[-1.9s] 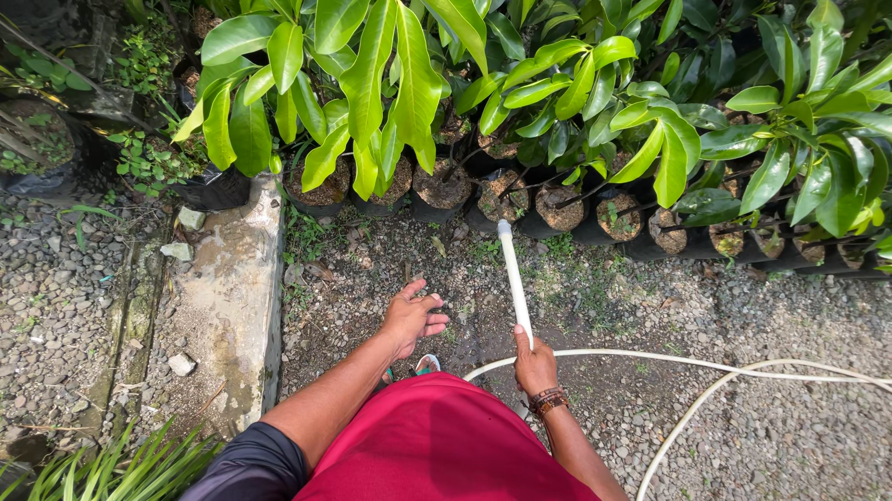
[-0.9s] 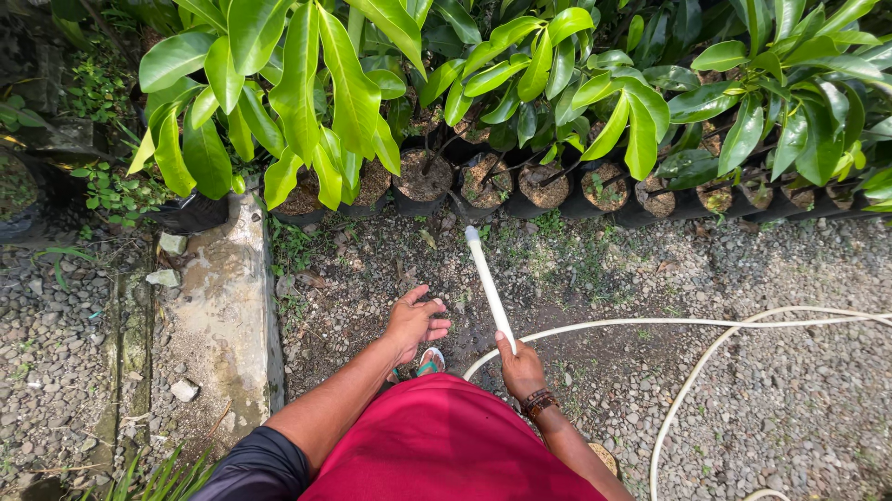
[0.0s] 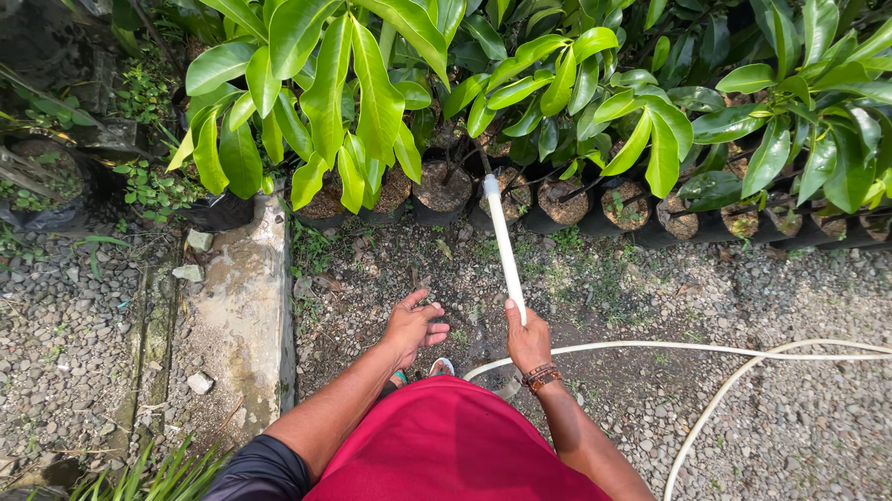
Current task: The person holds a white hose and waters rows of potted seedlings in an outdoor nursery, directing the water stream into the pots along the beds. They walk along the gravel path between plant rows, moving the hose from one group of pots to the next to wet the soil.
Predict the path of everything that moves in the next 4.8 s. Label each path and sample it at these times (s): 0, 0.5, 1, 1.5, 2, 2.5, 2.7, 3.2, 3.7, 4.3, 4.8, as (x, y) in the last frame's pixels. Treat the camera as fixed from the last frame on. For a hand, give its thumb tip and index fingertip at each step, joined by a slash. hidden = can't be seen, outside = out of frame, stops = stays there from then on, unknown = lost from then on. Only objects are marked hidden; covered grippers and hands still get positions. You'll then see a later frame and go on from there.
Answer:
white garden hose: (509, 264) (510, 263) (511, 260) (514, 253) (502, 238) (491, 225) (487, 220) (515, 210) (516, 206) (527, 217) (509, 226)
left hand: (438, 310)/(425, 292) (439, 310)/(426, 293) (436, 307)/(423, 291) (432, 306)/(419, 289) (407, 288)/(390, 276) (396, 290)/(377, 283) (432, 291)/(413, 282) (457, 282)/(437, 272) (451, 282)/(432, 270) (490, 266)/(479, 253) (487, 270)/(475, 255)

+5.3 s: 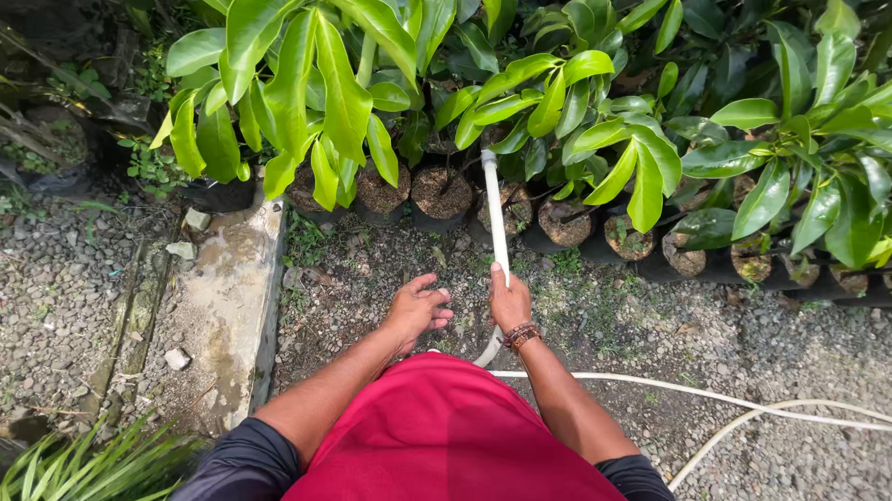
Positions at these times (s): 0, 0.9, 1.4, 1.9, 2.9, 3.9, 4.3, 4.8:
white garden hose: (498, 230) (488, 228) (497, 233) (522, 185) (497, 135) (533, 165) (537, 172) (540, 176)
left hand: (445, 294)/(434, 277) (434, 300)/(424, 283) (435, 297)/(424, 283) (453, 289)/(440, 276) (434, 211)/(424, 207) (445, 211)/(436, 205) (453, 215)/(443, 210) (458, 215)/(450, 210)
right hand: (496, 266)/(493, 293) (489, 264)/(488, 292) (498, 266)/(497, 295) (519, 213)/(516, 240) (490, 144)/(490, 178) (526, 169)/(522, 190) (532, 175)/(528, 196) (533, 177)/(531, 198)

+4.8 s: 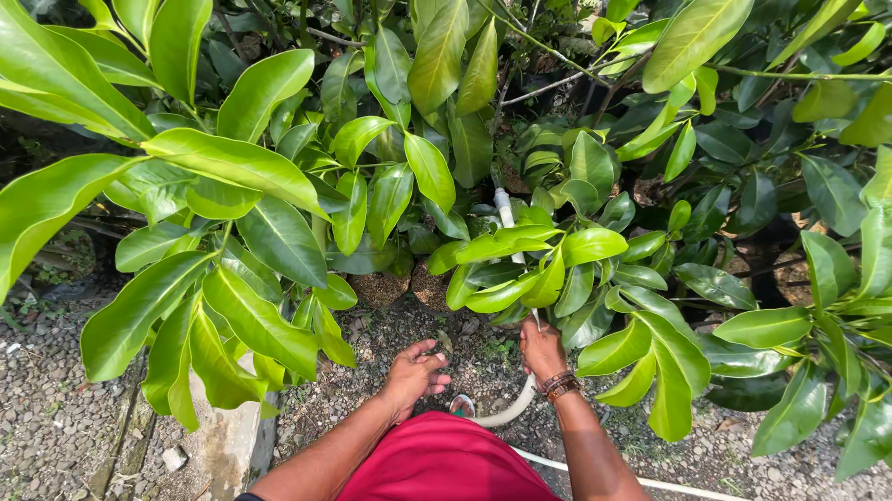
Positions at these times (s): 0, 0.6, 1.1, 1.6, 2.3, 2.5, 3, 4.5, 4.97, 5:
white garden hose: (535, 313) (542, 329) (538, 330) (525, 315) (529, 312) (529, 309) (527, 306) (530, 268) (531, 258) (530, 256)
right hand: (528, 314)/(526, 338) (533, 323)/(531, 350) (532, 326)/(528, 356) (522, 319)/(519, 344) (525, 316)/(523, 343) (524, 312)/(521, 340) (520, 304)/(516, 326) (543, 313)/(540, 333) (546, 301)/(540, 327) (546, 300)/(540, 327)

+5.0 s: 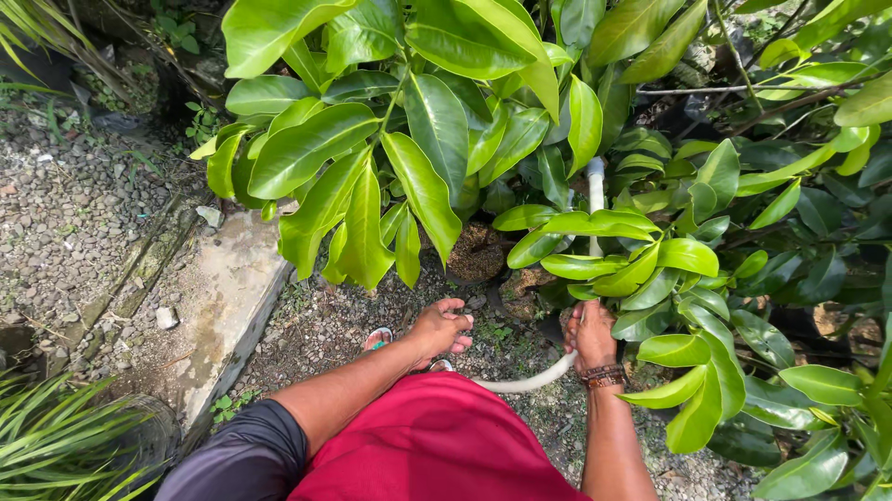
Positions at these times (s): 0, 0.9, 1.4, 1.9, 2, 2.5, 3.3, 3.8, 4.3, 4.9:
white garden hose: (595, 246) (595, 252) (583, 295) (541, 329) (541, 344) (523, 431) (522, 468) (526, 481) outside outside
left hand: (471, 320)/(464, 305) (464, 317)/(459, 301) (453, 317)/(449, 302) (450, 356)/(449, 340) (453, 359)/(452, 344) (463, 443)/(461, 420) (463, 489)/(464, 464) outside/(474, 493) outside outside
right hand: (594, 292)/(578, 315) (592, 295)/(575, 317) (577, 296)/(560, 322) (524, 368)/(506, 388) (517, 393)/(498, 411) (506, 470)/(486, 490) (504, 499)/outside outside outside outside

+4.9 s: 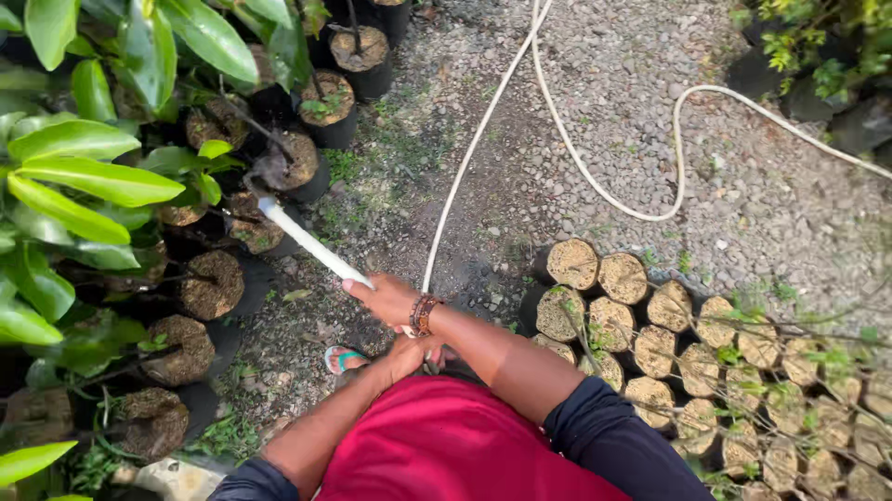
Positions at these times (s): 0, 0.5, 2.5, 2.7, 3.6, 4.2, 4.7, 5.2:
white garden hose: (323, 255) (278, 304) (279, 200) stops
left hand: (453, 330)/(450, 350) (367, 371)/(373, 381) (335, 302)/(322, 296) (391, 279)/(388, 274) (769, 77)/(749, 90) outside outside outside
right hand: (339, 282)/(369, 310) (288, 325)/(309, 347) (406, 313)/(403, 323) (456, 291)/(452, 302) (761, 220)/(745, 218) outside outside outside

